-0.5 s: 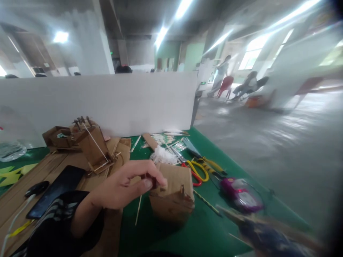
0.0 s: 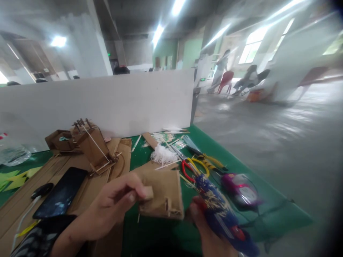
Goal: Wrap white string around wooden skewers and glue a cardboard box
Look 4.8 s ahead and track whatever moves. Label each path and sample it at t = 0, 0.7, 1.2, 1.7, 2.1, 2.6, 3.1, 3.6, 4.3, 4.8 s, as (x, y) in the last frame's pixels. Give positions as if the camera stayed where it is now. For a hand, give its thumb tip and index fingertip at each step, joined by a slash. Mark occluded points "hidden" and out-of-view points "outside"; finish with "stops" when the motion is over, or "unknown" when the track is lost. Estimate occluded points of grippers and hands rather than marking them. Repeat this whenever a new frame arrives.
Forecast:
small printed cardboard box: (161, 194) (161, 194) (154, 180) (130, 161) (131, 166) (132, 166) (131, 166) (125, 165) (123, 166) (122, 166)
blue hot glue gun: (221, 213) (196, 193) (199, 197) (213, 185) (199, 185) (167, 158) (153, 161) (143, 166) (139, 167) (137, 164)
tiny cardboard piece: (148, 193) (117, 175) (137, 164) hidden hidden hidden hidden (132, 192) (132, 196) hidden
left hand: (135, 192)/(141, 197) (114, 173)/(116, 171) (143, 163)/(139, 162) (124, 169)/(118, 165) (122, 181)/(115, 178) (132, 184)/(123, 181) (119, 189)/(114, 201) (132, 192)/(130, 193) (134, 196)/(134, 198) (136, 197)/(130, 201)
right hand: (192, 200)/(191, 200) (181, 192)/(180, 191) (180, 194)/(182, 194) (190, 182)/(192, 183) (182, 184)/(185, 187) (155, 167)/(158, 168) (144, 172)/(144, 166) (137, 177)/(136, 171) (136, 178)/(137, 174) (128, 175)/(136, 168)

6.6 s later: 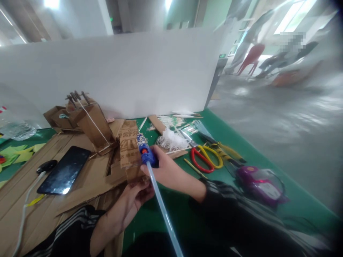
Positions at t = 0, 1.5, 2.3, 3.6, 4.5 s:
small printed cardboard box: (130, 151) (127, 158) stops
blue hot glue gun: (146, 152) (157, 161) (174, 171) (168, 178) (168, 179)
left hand: (149, 181)/(150, 179) (141, 197)/(136, 195) (145, 197)/(139, 193) (138, 197)/(137, 198) (139, 196)/(138, 197)
right hand: (144, 165)/(146, 157) (151, 171)/(147, 166) (172, 183)/(174, 187) (167, 188)/(173, 189) (167, 186)/(173, 188)

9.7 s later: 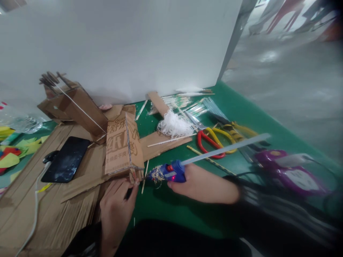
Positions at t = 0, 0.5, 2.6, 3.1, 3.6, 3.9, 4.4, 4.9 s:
blue hot glue gun: (170, 172) (170, 171) hidden hidden (253, 94) stops
left hand: (137, 183)/(137, 186) (137, 183)/(137, 186) (137, 185)/(136, 189) (135, 184)/(136, 190) (136, 184)/(136, 190) (136, 184)/(136, 189) (135, 183)/(136, 183) (134, 182)/(132, 179)

